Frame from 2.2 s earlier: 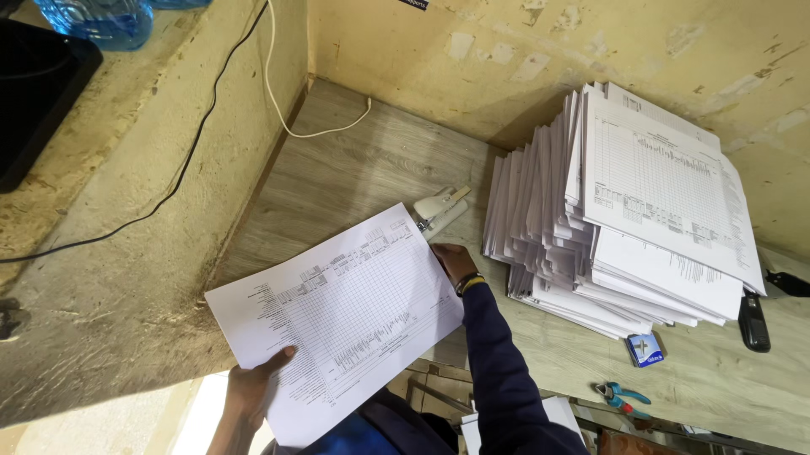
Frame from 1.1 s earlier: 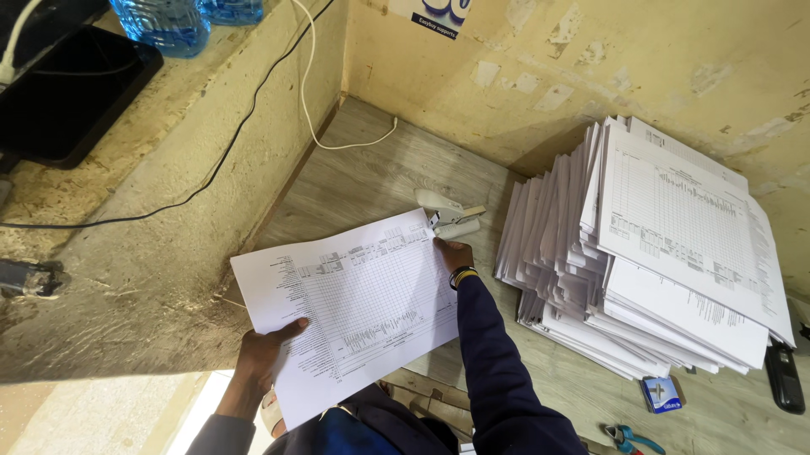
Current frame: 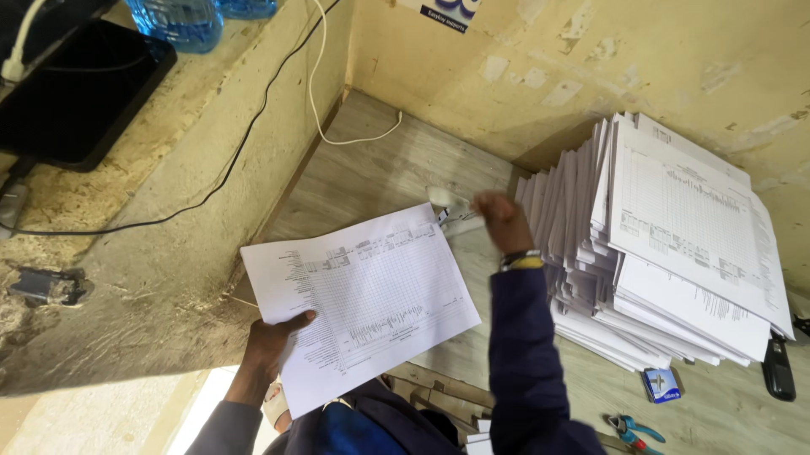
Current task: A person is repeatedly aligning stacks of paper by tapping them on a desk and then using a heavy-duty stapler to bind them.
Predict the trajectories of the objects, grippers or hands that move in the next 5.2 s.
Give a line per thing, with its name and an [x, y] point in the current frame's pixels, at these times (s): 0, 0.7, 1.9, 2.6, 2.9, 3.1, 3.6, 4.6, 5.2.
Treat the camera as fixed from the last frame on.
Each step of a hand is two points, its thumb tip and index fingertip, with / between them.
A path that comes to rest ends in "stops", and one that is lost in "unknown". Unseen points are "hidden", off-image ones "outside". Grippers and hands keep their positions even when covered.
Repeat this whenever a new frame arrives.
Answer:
set of printed paper sheets: [362, 305] [362, 305] [357, 309] [356, 308] [349, 325] [343, 357] [386, 363] outside outside
left hand: [316, 323]/[305, 313] [315, 317]/[305, 310] [314, 318]/[302, 314] [311, 327]/[298, 317] [295, 341]/[285, 331] [279, 358]/[276, 340] [333, 369]/[320, 347] [390, 335]/[390, 329] [438, 246]/[409, 222]
right hand: [484, 201]/[477, 217] [399, 208]/[389, 220] [395, 215]/[385, 230] [513, 204]/[493, 211] [447, 298]/[451, 297] [444, 369]/[435, 355] [418, 434]/[419, 427] outside [607, 409]/[593, 417]

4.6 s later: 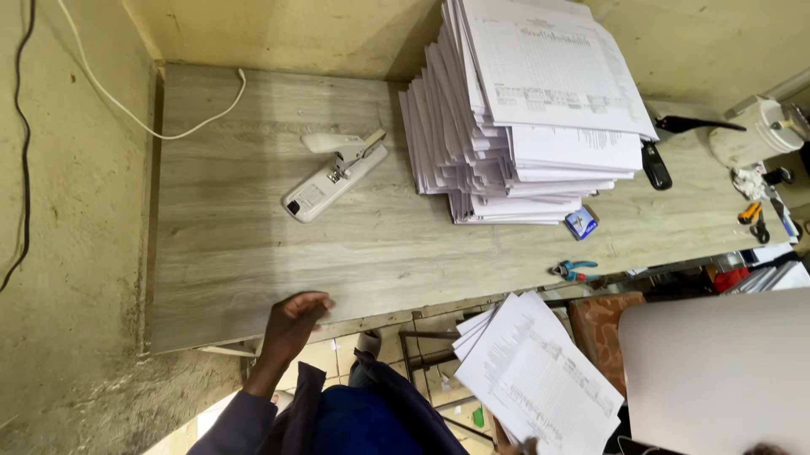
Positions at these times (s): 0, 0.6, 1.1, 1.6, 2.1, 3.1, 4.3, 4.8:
set of printed paper sheets: [542, 382] [515, 333] stops
set of printed paper sheets: [554, 66] [554, 66] [552, 64] [550, 65] [555, 60] [373, 274] [356, 272] [341, 268]
white heavy-duty stapler: [335, 174] [333, 161] [315, 148] stops
left hand: [327, 305]/[326, 299] [335, 198]/[293, 187] [338, 206]/[299, 180] [336, 236]/[316, 221] [329, 276]/[321, 266] [286, 315]/[305, 309] [284, 338]/[261, 307] [277, 332]/[260, 309]
right hand: [505, 421]/[498, 399] [535, 269]/[528, 281] [500, 125]/[502, 93] [518, 97]/[515, 82] [546, 92]/[540, 95] [362, 356]/[324, 331] [423, 280]/[451, 287] unknown

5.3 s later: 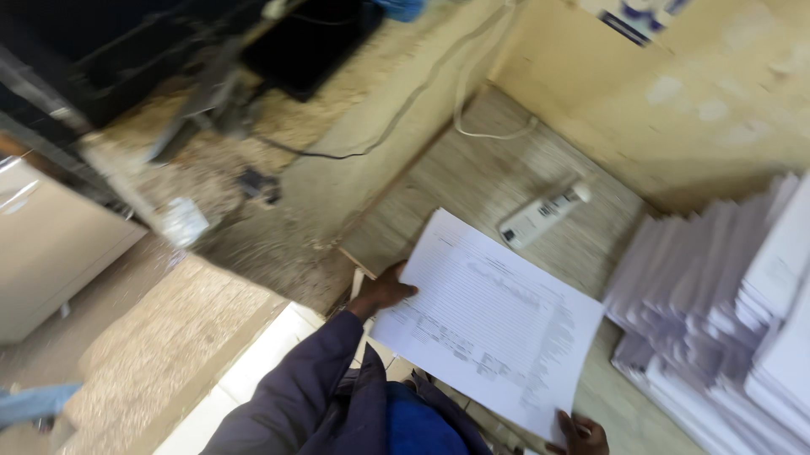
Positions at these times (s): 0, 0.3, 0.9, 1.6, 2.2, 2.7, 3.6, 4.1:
set of printed paper sheets: [487, 322] [473, 316] [473, 331] [564, 310] [553, 298] [573, 292] [551, 294] [556, 288]
left hand: [420, 297]/[418, 270] [409, 282]/[417, 263] [432, 259]/[438, 255] [473, 274]/[469, 243] [484, 241]/[472, 235] [484, 251]/[472, 248] [471, 251]/[463, 251] [472, 254]/[465, 246]
right hand: [563, 417]/[575, 429] [531, 436]/[536, 435] [556, 378]/[554, 373] [640, 409]/[654, 397] [643, 375]/[635, 373] [649, 372]/[663, 370] [627, 370]/[629, 368] [606, 368]/[612, 364]

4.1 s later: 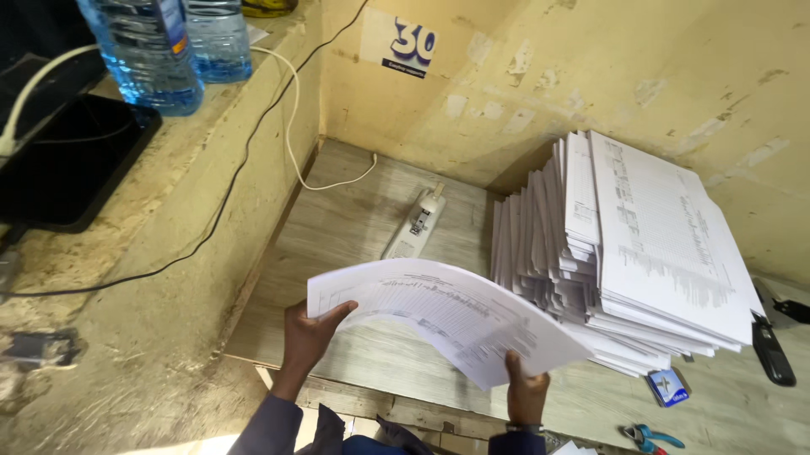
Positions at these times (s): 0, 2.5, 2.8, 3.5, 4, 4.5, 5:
set of printed paper sheets: [443, 310] [434, 319] [464, 300] [453, 321] [463, 305] [457, 324] [471, 300]
left hand: [356, 312]/[348, 307] [356, 313]/[334, 327] [367, 305]/[352, 298] [376, 320]/[357, 314] [376, 307]/[349, 278] [371, 321]/[356, 295] [383, 288]/[372, 297]

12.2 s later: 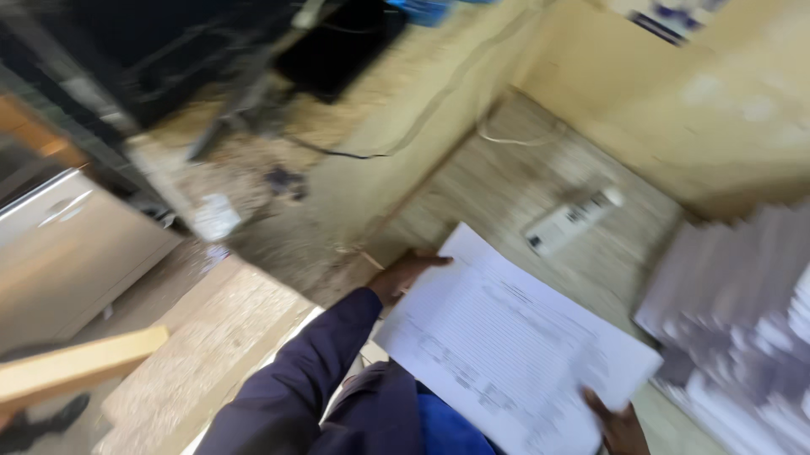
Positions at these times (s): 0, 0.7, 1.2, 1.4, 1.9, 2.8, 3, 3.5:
set of printed paper sheets: [513, 341] [607, 311] [579, 328] [593, 307] [568, 307] [585, 299] [587, 309] [580, 313]
left hand: [455, 268]/[454, 273] [500, 248]/[484, 243] [499, 280]/[485, 254] [510, 248]/[504, 228] [489, 263]/[476, 238] [491, 249]/[484, 210] [495, 261]/[489, 220] [495, 254]/[491, 242]
right hand: [587, 397]/[597, 389] [712, 450]/[715, 445] [661, 440]/[676, 441] [711, 425]/[710, 421] [652, 415]/[688, 414] [675, 401]/[713, 406] [688, 411]/[726, 417] [652, 416]/[662, 412]

